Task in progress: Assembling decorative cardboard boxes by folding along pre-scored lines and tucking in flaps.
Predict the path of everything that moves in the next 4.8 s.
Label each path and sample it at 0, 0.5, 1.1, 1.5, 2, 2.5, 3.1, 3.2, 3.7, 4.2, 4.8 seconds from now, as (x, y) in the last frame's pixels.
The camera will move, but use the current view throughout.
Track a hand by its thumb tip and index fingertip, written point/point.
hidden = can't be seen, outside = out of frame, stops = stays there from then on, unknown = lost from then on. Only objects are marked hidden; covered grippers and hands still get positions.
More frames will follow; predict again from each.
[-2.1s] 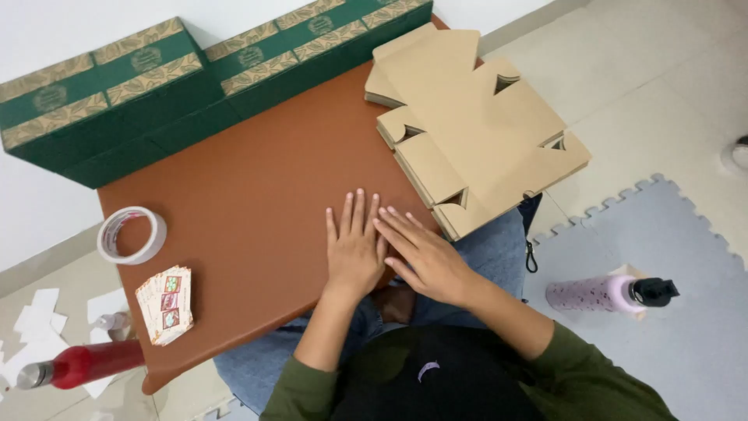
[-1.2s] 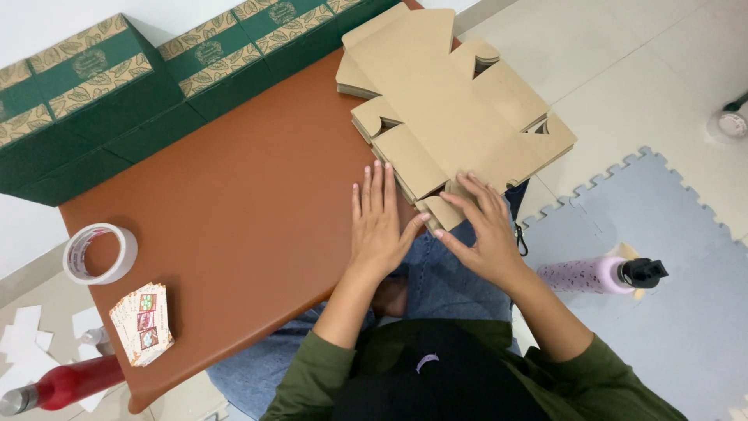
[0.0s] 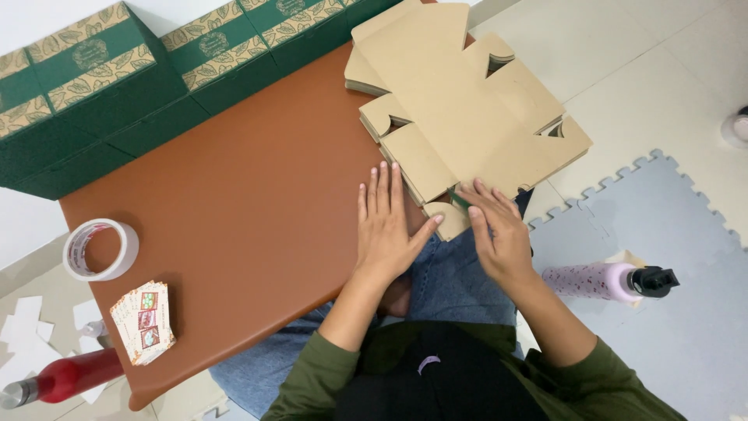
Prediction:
green and brown cardboard box blank: (466, 113) (464, 111) (312, 213) (271, 238) (271, 226) (276, 225) (279, 225) (281, 225) (270, 227) (291, 235) (277, 256)
left hand: (443, 218)/(395, 164) (443, 223)/(391, 168) (303, 338)/(297, 319) (244, 341)/(247, 336) (233, 309)/(215, 294) (246, 309)/(250, 284) (241, 307)/(242, 292) (242, 306)/(243, 294) (229, 309)/(222, 292) (309, 333)/(268, 285) (225, 318)/(228, 317)
right hand: (472, 207)/(456, 189) (490, 197)/(484, 176) (316, 327)/(294, 312) (335, 288)/(329, 277) (333, 243)/(328, 223) (282, 305)/(265, 258) (357, 261)/(352, 211) (358, 258)/(356, 209) (262, 333)/(235, 284) (361, 309)/(353, 233) (372, 237)/(367, 220)

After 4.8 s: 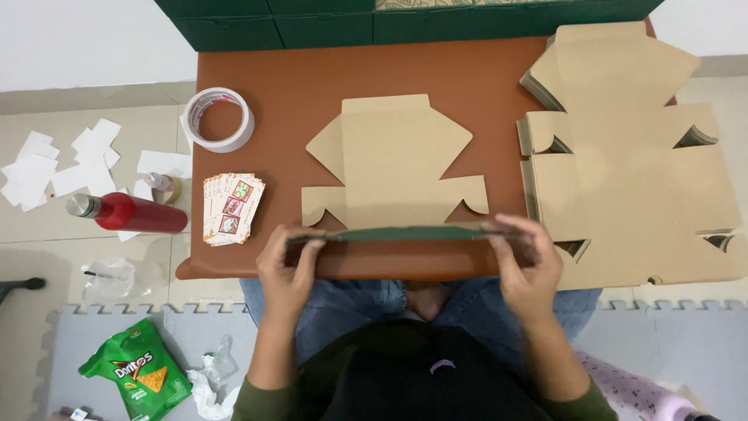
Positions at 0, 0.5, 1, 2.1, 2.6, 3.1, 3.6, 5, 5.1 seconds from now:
green and brown cardboard box blank: (395, 205) (407, 188) (404, 189) (402, 190) (401, 188) (377, 201) stops
left hand: (320, 235)/(323, 235) (346, 201)/(324, 202) (329, 200)/(325, 182) (328, 202)/(325, 184) (378, 242)/(332, 188) (382, 222)/(371, 178) (392, 219)/(385, 177) stops
right hand: (490, 236)/(497, 218) (478, 188)/(504, 145) (340, 237)/(351, 184) (337, 249)/(336, 200) (442, 184)/(448, 149) (402, 264)/(418, 235) (405, 269)/(420, 228) (418, 179)/(424, 145) (414, 193)/(423, 156)

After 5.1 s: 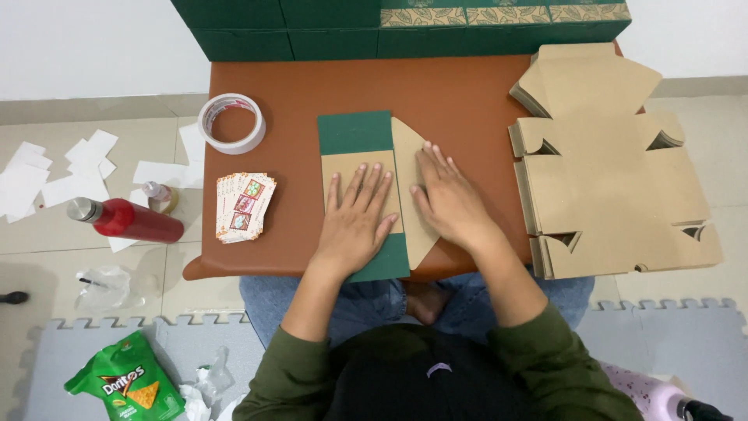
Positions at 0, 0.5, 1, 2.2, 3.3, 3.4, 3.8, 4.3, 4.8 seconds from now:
green and brown cardboard box blank: (378, 195) (375, 195) (409, 189) (390, 202) (392, 200) (392, 199) (389, 198) (388, 197) (410, 160)
left hand: (396, 213)/(390, 174) (405, 222)/(401, 207) (337, 197)/(337, 191) (350, 207)/(348, 183) (351, 205)/(347, 177) (351, 204)/(347, 178) (354, 204)/(350, 179) (359, 208)/(349, 182) (406, 256)/(402, 236)
right hand: (415, 187)/(421, 154) (427, 235)/(434, 219) (488, 203)/(507, 194) (382, 156)/(401, 123) (382, 131)/(405, 99) (378, 127)/(404, 93) (383, 287)/(410, 210) (426, 250)/(430, 198) (468, 75)/(472, 80)

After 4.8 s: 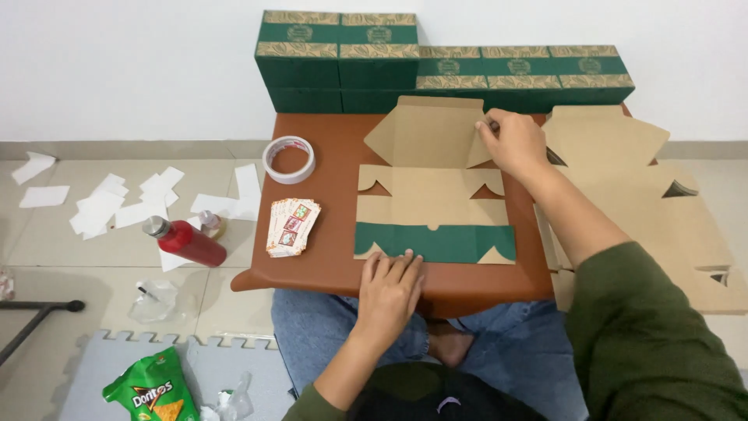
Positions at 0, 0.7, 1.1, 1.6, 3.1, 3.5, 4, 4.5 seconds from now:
left hand: (424, 276)/(422, 257) (412, 240)/(413, 217) (401, 273)/(405, 273) (465, 265)/(443, 230) (452, 267)/(447, 214) (456, 266)/(441, 221) stops
right hand: (482, 127)/(486, 133) (499, 231)/(490, 221) (496, 279)/(481, 267) (475, 303)/(473, 275) (464, 265)/(482, 246) (467, 239)/(457, 215) (471, 264)/(458, 233) (463, 200)/(451, 180)

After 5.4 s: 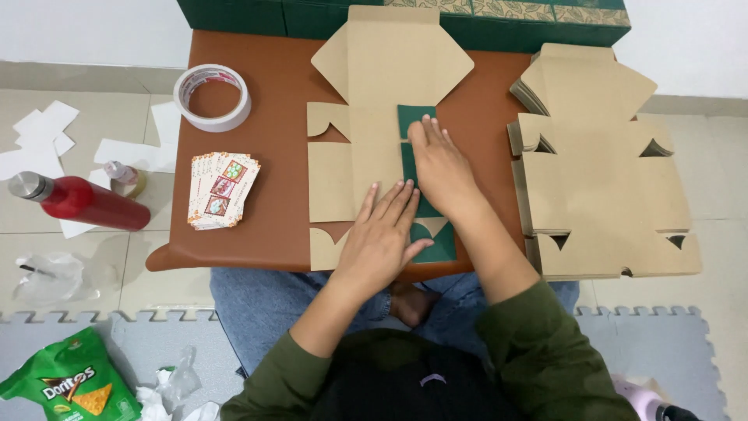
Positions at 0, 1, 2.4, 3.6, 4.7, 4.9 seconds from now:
green and brown cardboard box blank: (394, 140) (396, 134) (404, 190) (410, 156) (411, 143) (412, 142)
left hand: (433, 242)/(416, 193) (436, 267)/(439, 221) (446, 312)/(449, 273) (456, 276)/(462, 239) (352, 267)/(331, 231) (372, 274)/(343, 237)
right hand: (431, 151)/(413, 144) (406, 117)/(411, 96) (432, 124)/(428, 118) (439, 107)/(443, 83) (424, 266)/(421, 221) (422, 267)/(421, 218)

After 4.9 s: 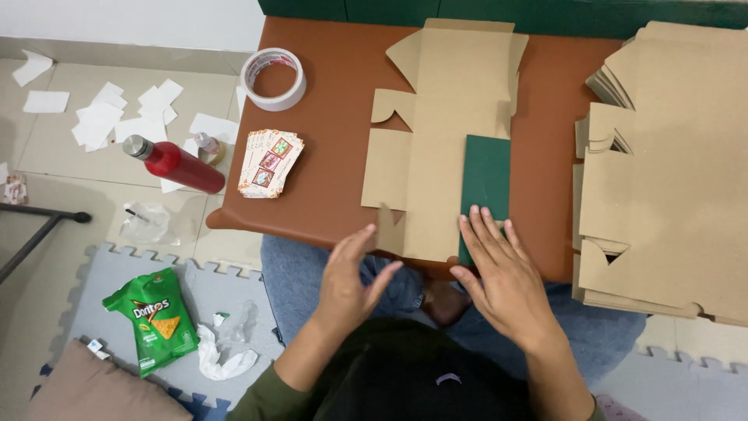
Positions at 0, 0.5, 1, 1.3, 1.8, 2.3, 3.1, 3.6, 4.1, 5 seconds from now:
left hand: (400, 263)/(373, 222) (432, 253)/(426, 205) (422, 276)/(421, 235) (427, 264)/(421, 225) (434, 257)/(431, 218) (429, 190)/(428, 150) (431, 173)/(430, 139) (426, 167)/(435, 135) (431, 140)/(425, 105) (432, 126)/(424, 94)
right hand: (453, 267)/(461, 216) (434, 276)/(446, 221) (436, 270)/(445, 219) (440, 264)/(443, 220) (428, 262)/(448, 206) (425, 256)/(445, 207) stops

